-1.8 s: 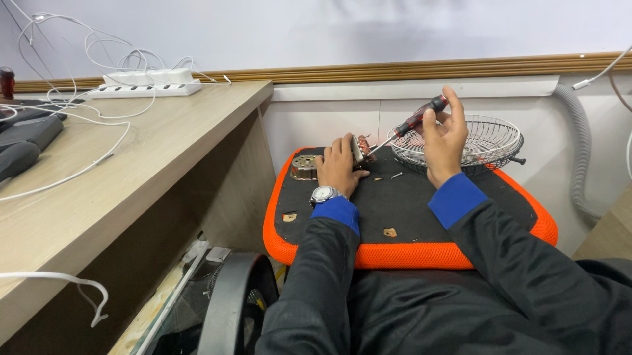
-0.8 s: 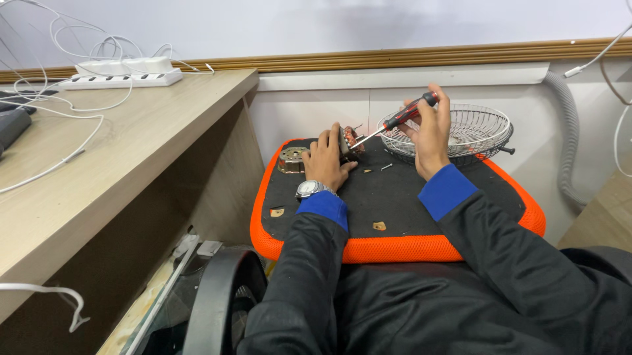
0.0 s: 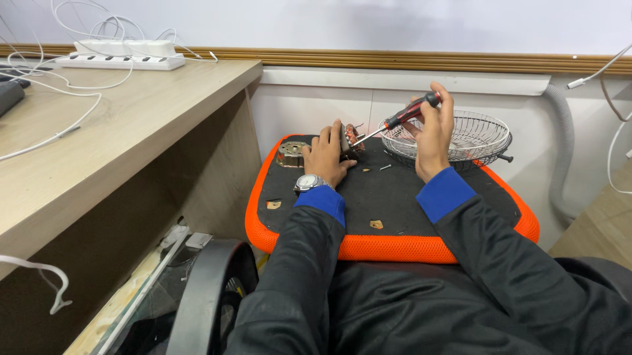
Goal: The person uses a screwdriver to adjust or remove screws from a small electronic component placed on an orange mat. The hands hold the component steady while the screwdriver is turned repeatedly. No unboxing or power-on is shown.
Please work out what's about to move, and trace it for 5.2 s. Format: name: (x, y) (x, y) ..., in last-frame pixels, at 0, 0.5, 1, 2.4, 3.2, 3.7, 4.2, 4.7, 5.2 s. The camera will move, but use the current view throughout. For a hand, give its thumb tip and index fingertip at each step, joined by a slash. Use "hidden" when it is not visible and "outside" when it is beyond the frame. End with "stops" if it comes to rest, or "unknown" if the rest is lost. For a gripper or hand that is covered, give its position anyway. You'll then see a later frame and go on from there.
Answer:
right hand: (425, 104)/(432, 86) (418, 103)/(432, 84) (421, 100)/(432, 82) (419, 99)/(429, 82) (418, 101)/(428, 84) (418, 96)/(430, 75) (423, 99)/(433, 80) (424, 99)/(431, 81) (413, 96)/(426, 77)

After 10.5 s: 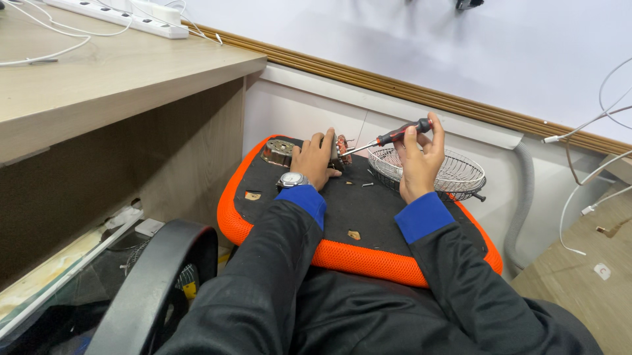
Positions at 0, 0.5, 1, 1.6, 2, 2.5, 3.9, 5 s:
right hand: (412, 128)/(430, 113) (413, 129)/(428, 114) (412, 127)/(425, 116) (414, 128)/(426, 114) (417, 127)/(426, 115) (421, 133)/(428, 118) (436, 120)/(410, 117) (441, 128)/(414, 122)

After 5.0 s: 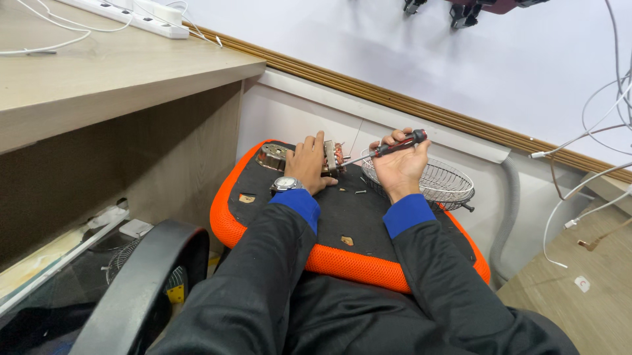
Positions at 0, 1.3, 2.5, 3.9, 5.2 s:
left hand: (334, 184)/(319, 132) (347, 173)/(329, 149) (344, 175)/(339, 148) (349, 176)/(334, 150) (349, 178)/(322, 146)
right hand: (433, 140)/(407, 133) (452, 147)/(426, 141) (452, 149)/(419, 144) (421, 134)/(421, 127) (415, 133)/(420, 127)

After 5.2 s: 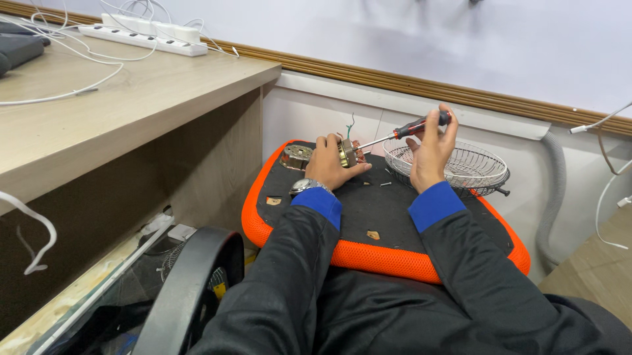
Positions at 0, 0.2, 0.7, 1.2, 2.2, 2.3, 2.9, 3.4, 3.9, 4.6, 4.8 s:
right hand: (434, 114)/(439, 107) (435, 116)/(444, 105) (437, 120)/(446, 107) (430, 114)/(446, 101) (433, 117)/(443, 109) (429, 117)/(443, 106) (435, 118)/(445, 108) (436, 121)/(445, 108) (440, 126)/(445, 111) (433, 122)/(446, 107) (435, 118)/(448, 105)

